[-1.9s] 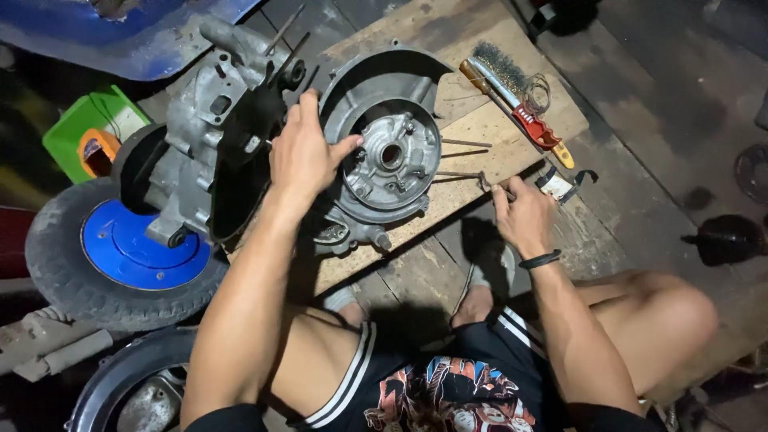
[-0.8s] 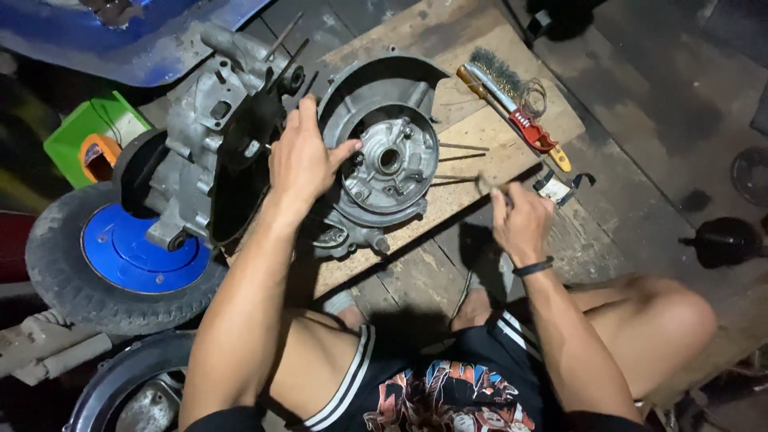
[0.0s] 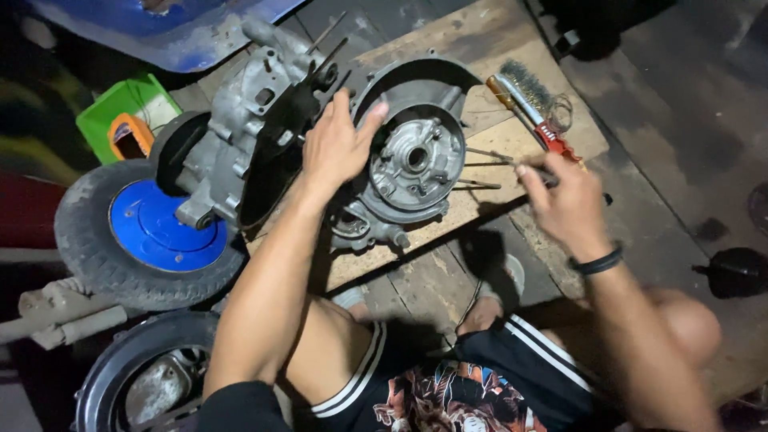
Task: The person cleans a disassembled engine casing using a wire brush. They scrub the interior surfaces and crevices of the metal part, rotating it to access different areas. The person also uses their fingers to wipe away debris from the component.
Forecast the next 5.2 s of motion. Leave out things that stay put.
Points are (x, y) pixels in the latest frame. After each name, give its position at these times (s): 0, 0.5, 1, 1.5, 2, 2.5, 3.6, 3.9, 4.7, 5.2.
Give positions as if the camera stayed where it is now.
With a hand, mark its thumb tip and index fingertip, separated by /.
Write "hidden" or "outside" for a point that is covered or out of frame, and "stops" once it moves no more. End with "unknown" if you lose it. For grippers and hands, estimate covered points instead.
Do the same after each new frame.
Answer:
small wire brush: (528, 168) (452, 149) (402, 177) (396, 177) (390, 163) (387, 166) (390, 166) (386, 178) (374, 218) (402, 205)
left hand: (381, 111)/(347, 96) (340, 90)/(346, 93) (353, 101)/(348, 109) (360, 102)/(347, 109) (363, 103)/(345, 108) (359, 106)/(346, 109) (360, 108)/(342, 111) (352, 107)/(349, 108) (323, 112)/(343, 104) (333, 115)/(344, 109)
right hand: (514, 169)/(528, 171) (448, 154)/(453, 145) (401, 183)/(412, 182) (398, 177)/(415, 177) (394, 162)/(407, 167) (394, 164)/(406, 167) (399, 172)/(411, 172) (394, 180)/(407, 178) (377, 217)/(396, 223) (404, 206)/(418, 200)

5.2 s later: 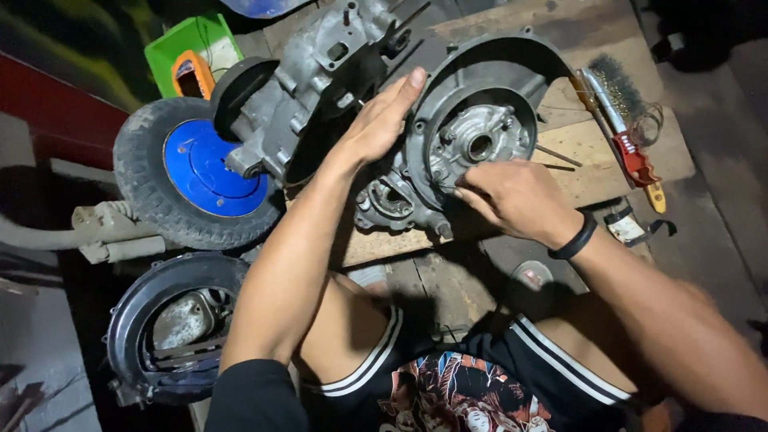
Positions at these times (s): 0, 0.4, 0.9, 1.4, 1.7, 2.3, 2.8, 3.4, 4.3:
small wire brush: (461, 190) (460, 191) (522, 188) (517, 197) (476, 208) (450, 181) (467, 188) (484, 196) (563, 160)
left hand: (413, 78)/(417, 75) (418, 80)/(416, 72) (419, 84)/(420, 75) (421, 85)/(421, 75) (421, 83)/(421, 76) (440, 58)/(421, 60) (448, 60)/(423, 63) (451, 47)/(425, 68) (463, 56)/(431, 70)
right hand: (463, 191)/(479, 188) (462, 196)/(463, 190) (535, 199)/(546, 195) (535, 206)/(546, 203) (484, 207)/(498, 209) (458, 178)/(469, 183) (476, 179)/(475, 180) (508, 190)/(507, 190) (581, 164)/(587, 159)

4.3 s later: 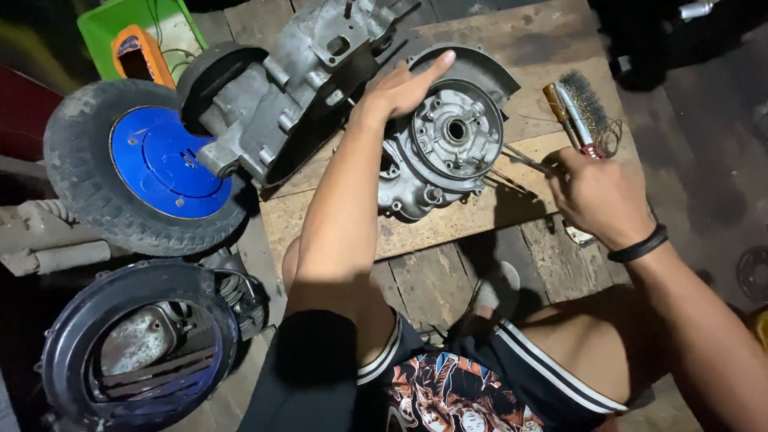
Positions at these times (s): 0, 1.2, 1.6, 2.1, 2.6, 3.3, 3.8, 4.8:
engine casing half with round housing: (444, 137) (430, 139) (434, 134) (432, 131) (438, 128) (430, 123) stops
small wire brush: (540, 167) (480, 173) (496, 158) (534, 140) (486, 178) (487, 178) (492, 172) (476, 178)
left hand: (451, 59)/(411, 70) (462, 90)/(418, 65) (457, 95)/(418, 65) (450, 94)/(414, 66) (471, 168)/(457, 132) (450, 181)/(436, 145) (452, 182)/(435, 148) (451, 181)/(433, 152)
right hand: (557, 172)/(562, 167) (491, 172)/(478, 157) (515, 161)/(503, 157) (543, 154)/(551, 147) (491, 184)/(493, 183) (487, 190)/(490, 188) (495, 184)/(499, 180) (483, 189)/(483, 187)

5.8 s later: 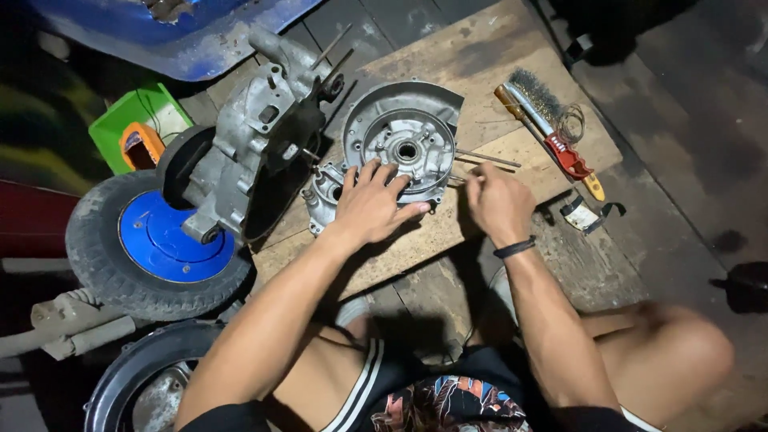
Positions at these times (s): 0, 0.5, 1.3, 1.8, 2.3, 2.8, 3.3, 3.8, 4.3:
small wire brush: (473, 174) (448, 205) (467, 179) (476, 184) (484, 181) (486, 179) (477, 185) hidden hidden
left hand: (423, 206)/(406, 181) (421, 206)/(405, 182) (399, 218)/(378, 169) (389, 218)/(366, 167) (347, 204)/(350, 187) (318, 222)/(321, 204) (288, 235)/(298, 217) (303, 235)/(299, 229) (312, 235)/(304, 214)
right hand: (474, 180)/(476, 175) (455, 211)/(459, 206) (467, 183)/(469, 178) (485, 196)/(491, 188) (491, 194)/(498, 181) (493, 188)/(501, 180) (482, 183)/(496, 182) (491, 185)/(496, 179) (498, 188)/(495, 183)

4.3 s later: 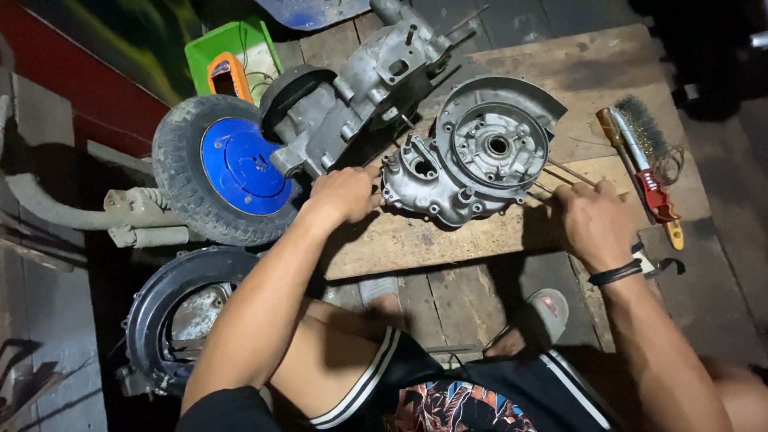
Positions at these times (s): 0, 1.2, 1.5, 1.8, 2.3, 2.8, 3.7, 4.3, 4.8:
engine casing half with round housing: (478, 151) (472, 151) (474, 141) (486, 135) (475, 123) (468, 135) stops
small wire brush: hidden (469, 191) (497, 185) (542, 170) (532, 163) (487, 194) (492, 82) (488, 83) (489, 88)
left hand: (373, 199)/(369, 177) (416, 193)/(392, 197) (426, 179)/(397, 182) (445, 159)/(425, 159) (438, 95)/(426, 95) (407, 88)/(409, 86) (430, 80)/(414, 91) (430, 75)/(408, 64) (436, 79)/(424, 87)
right hand: (572, 200)/(568, 195) (466, 200)/(468, 182) (488, 193)/(490, 172) (527, 169)/(535, 155) (514, 170)/(522, 156) (470, 205)/(478, 184) (509, 92)/(515, 91) (511, 76)/(517, 94) (528, 65)/(526, 83)

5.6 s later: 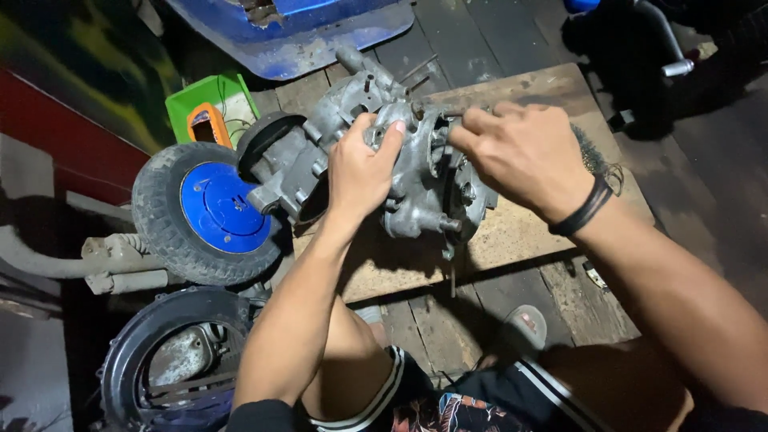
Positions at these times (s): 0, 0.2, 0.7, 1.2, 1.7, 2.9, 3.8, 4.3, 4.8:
engine casing half with round housing: (428, 175) (428, 175) (428, 177) (428, 176) (426, 178) (429, 176) (431, 173) (436, 156) (429, 154)
small wire brush: (448, 137) (447, 142) (457, 148) (449, 167) (454, 151) (462, 140) (465, 145) (521, 126) (462, 121)
left hand: (400, 128)/(389, 133) (398, 128)/(387, 132) (402, 132)/(388, 137) (397, 128)/(387, 136) (393, 130)/(369, 121) (399, 129)/(386, 137) (406, 127)/(393, 133) (402, 93)/(389, 104) (393, 84)/(374, 84)
right hand: (468, 134)/(472, 144) (473, 133)/(474, 143) (479, 145)/(492, 155) (469, 152)/(470, 162) (466, 145)/(484, 152) (487, 144)/(494, 154) (490, 146)/(494, 155) (531, 137)/(541, 128) (474, 121)/(484, 122)

